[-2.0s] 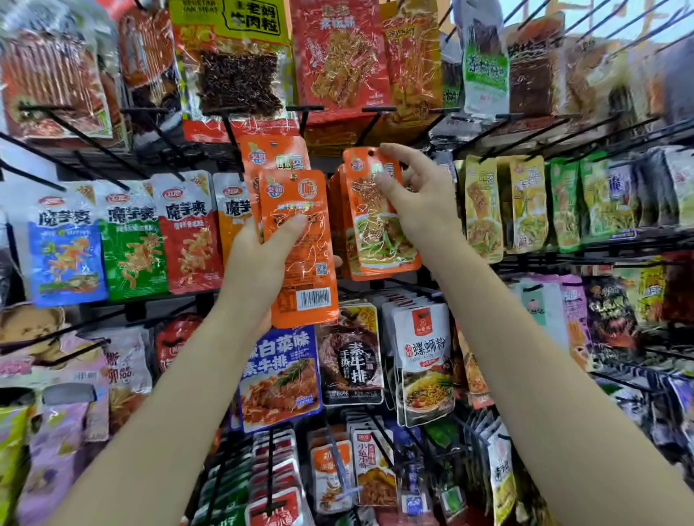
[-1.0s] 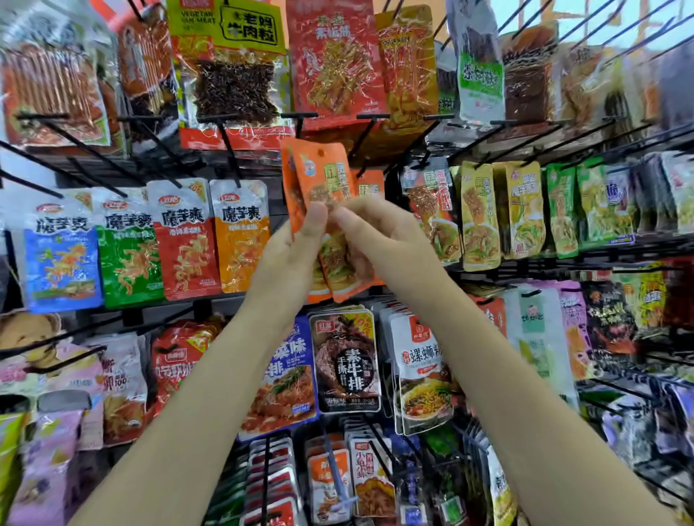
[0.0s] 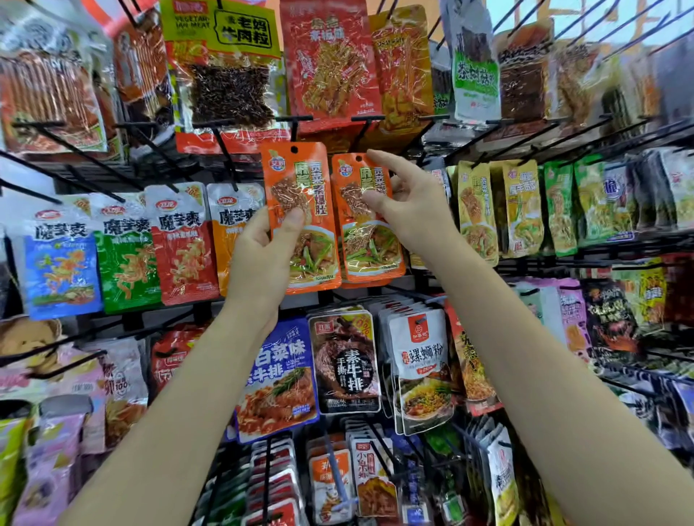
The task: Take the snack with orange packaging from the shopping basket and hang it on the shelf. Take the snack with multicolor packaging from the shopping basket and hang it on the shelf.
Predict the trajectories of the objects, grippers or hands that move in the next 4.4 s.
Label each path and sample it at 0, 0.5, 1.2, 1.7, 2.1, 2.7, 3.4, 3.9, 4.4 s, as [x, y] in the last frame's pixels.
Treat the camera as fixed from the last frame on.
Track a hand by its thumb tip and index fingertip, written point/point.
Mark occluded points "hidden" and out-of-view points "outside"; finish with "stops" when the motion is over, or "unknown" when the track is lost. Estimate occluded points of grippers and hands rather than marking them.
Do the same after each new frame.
orange snack packet: [303, 217] [311, 220] [370, 227] [366, 229] stops
left hand: [306, 192]/[297, 196] [310, 213]/[320, 213] [379, 236]/[351, 168] [367, 253]/[359, 186] [406, 266]/[401, 228] outside outside outside outside
right hand: [366, 188]/[373, 145] [372, 188]/[370, 184] [366, 170]/[368, 189] [376, 245]/[375, 186] [454, 243]/[454, 215] outside outside outside outside

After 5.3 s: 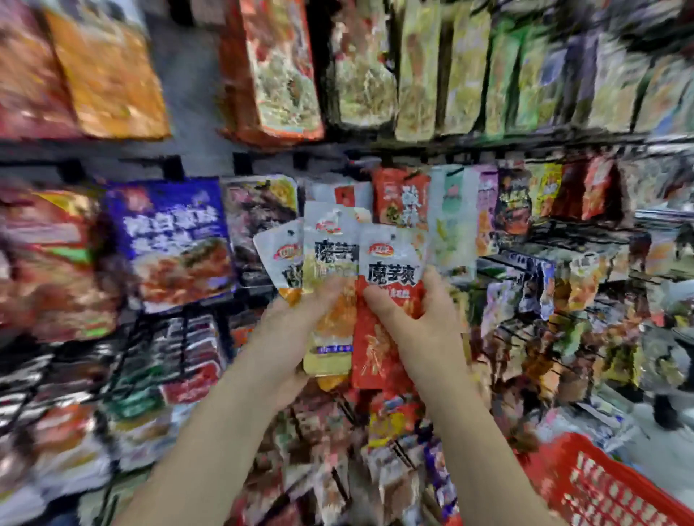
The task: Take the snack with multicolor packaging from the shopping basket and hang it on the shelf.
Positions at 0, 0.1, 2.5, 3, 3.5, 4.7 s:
red and white konjac snack packet: [387, 307] hidden outside outside outside outside
yellow and white konjac snack packet: [331, 284] hidden outside outside [151, 28] [184, 37]
yellow and white konjac snack packet: hidden hidden outside outside outside [70, 61]
orange and white konjac snack packet: [286, 266] hidden outside outside outside outside

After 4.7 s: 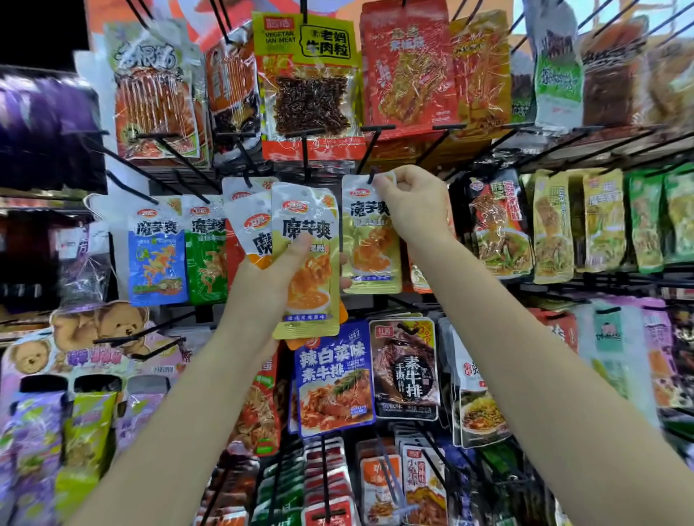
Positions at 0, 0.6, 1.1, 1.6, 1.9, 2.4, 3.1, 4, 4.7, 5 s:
yellow and white konjac snack packet: [307, 260] [369, 243] [383, 225] [376, 226] [372, 232] [371, 264] [371, 264] [371, 264] [371, 264] hidden
orange and white konjac snack packet: [257, 236] [309, 270] [306, 273] [311, 275] [315, 274] [328, 260] [328, 226] [316, 235] [295, 220] hidden
left hand: [314, 230]/[327, 253] [328, 226]/[327, 245] [312, 228]/[308, 241] [315, 233]/[313, 245] [322, 240]/[325, 251] [329, 234]/[325, 250] [300, 160]/[302, 165] [274, 253]/[275, 213] unknown
right hand: [381, 171]/[383, 191] [375, 191]/[372, 200] [374, 158]/[374, 168] [371, 162]/[368, 168] [381, 171]/[376, 171] [325, 201]/[336, 223] [313, 157]/[315, 179] [301, 237]/[304, 191] unknown

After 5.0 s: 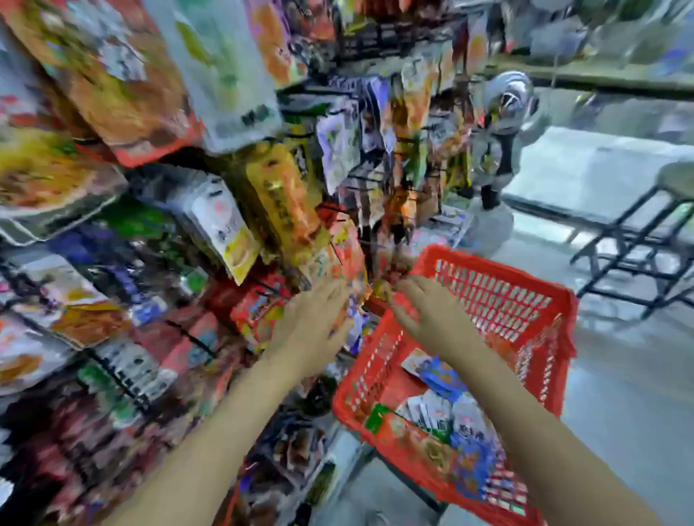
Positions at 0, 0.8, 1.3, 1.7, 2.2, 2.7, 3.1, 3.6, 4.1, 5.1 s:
green and white konjac snack packet: hidden [440, 429] [434, 386] [413, 428] [411, 436] [408, 443] [409, 444] [410, 445] [408, 426] hidden
orange snack packet: [418, 445] [418, 445] [418, 445] hidden hidden hidden hidden hidden hidden outside
left hand: [346, 314]/[342, 288] [387, 380]/[373, 337] [378, 392]/[365, 350] [374, 402]/[360, 356] stops
right hand: [387, 299]/[393, 289] [424, 423]/[428, 406] [421, 361]/[426, 357] [390, 414]/[397, 388] [401, 439]/[403, 408] [401, 446]/[396, 420] [404, 450]/[397, 414] [406, 448]/[399, 423] [402, 432]/[399, 398] outside

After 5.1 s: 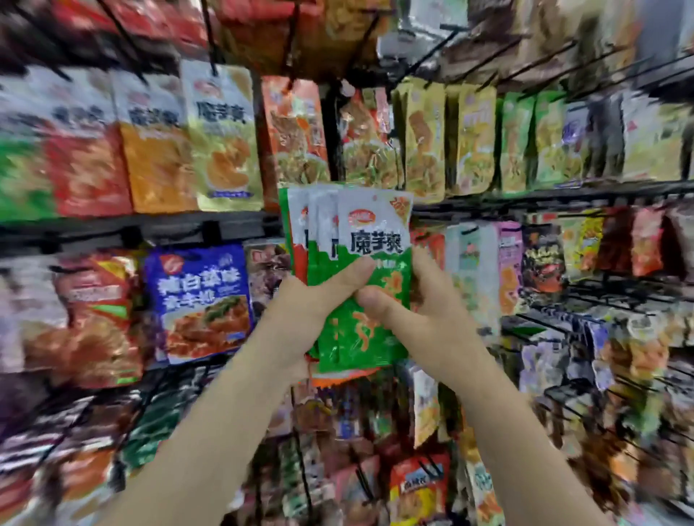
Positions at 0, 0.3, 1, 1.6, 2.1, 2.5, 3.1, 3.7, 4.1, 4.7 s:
green and white konjac snack packet: [372, 277] [228, 223] outside outside outside outside outside outside outside outside
green and white konjac snack packet: [326, 266] [125, 232] outside outside outside outside outside outside outside outside
red and white konjac snack packet: [298, 244] outside outside outside outside outside outside outside outside outside
orange snack packet: [342, 375] [10, 351] outside outside outside outside outside outside hidden outside
plain green snack packet: [285, 222] [75, 193] outside outside outside outside outside outside outside outside
left hand: [392, 258]/[360, 263] [134, 201]/[119, 199] outside outside outside outside outside outside outside outside
right hand: [362, 292]/[385, 251] [190, 235]/[244, 182] outside outside outside outside outside outside outside outside

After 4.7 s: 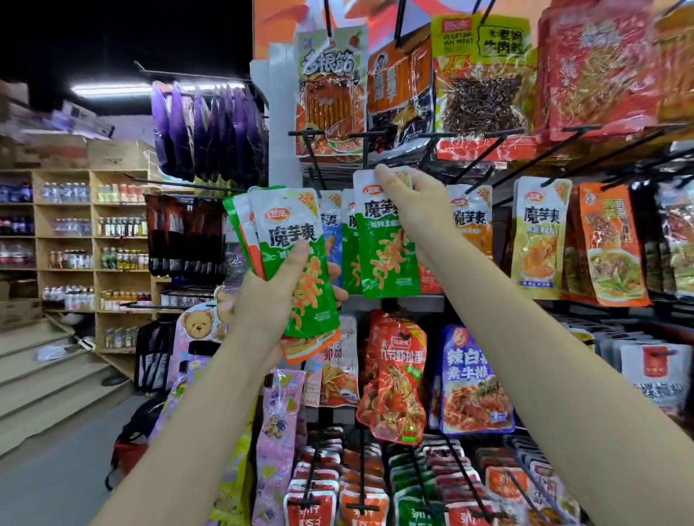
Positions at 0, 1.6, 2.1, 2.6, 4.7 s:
green and white konjac snack packet: [386, 233] hidden [350, 236] hidden hidden
green and white konjac snack packet: [295, 262] [356, 261] [381, 231] [362, 227] hidden
red and white konjac snack packet: [248, 239] [307, 242] [305, 255] [304, 266] [440, 226]
orange snack packet: [309, 347] [324, 349] [321, 348] [319, 347] [372, 269]
plain green snack packet: [233, 219] [276, 217] [266, 220] [256, 222] [335, 198]
left hand: [310, 241]/[340, 271] [347, 249]/[346, 241] unknown
right hand: [377, 163]/[388, 194] [357, 230]/[360, 214] [366, 155]/[389, 196] [362, 157]/[377, 183] [436, 155]/[457, 195]

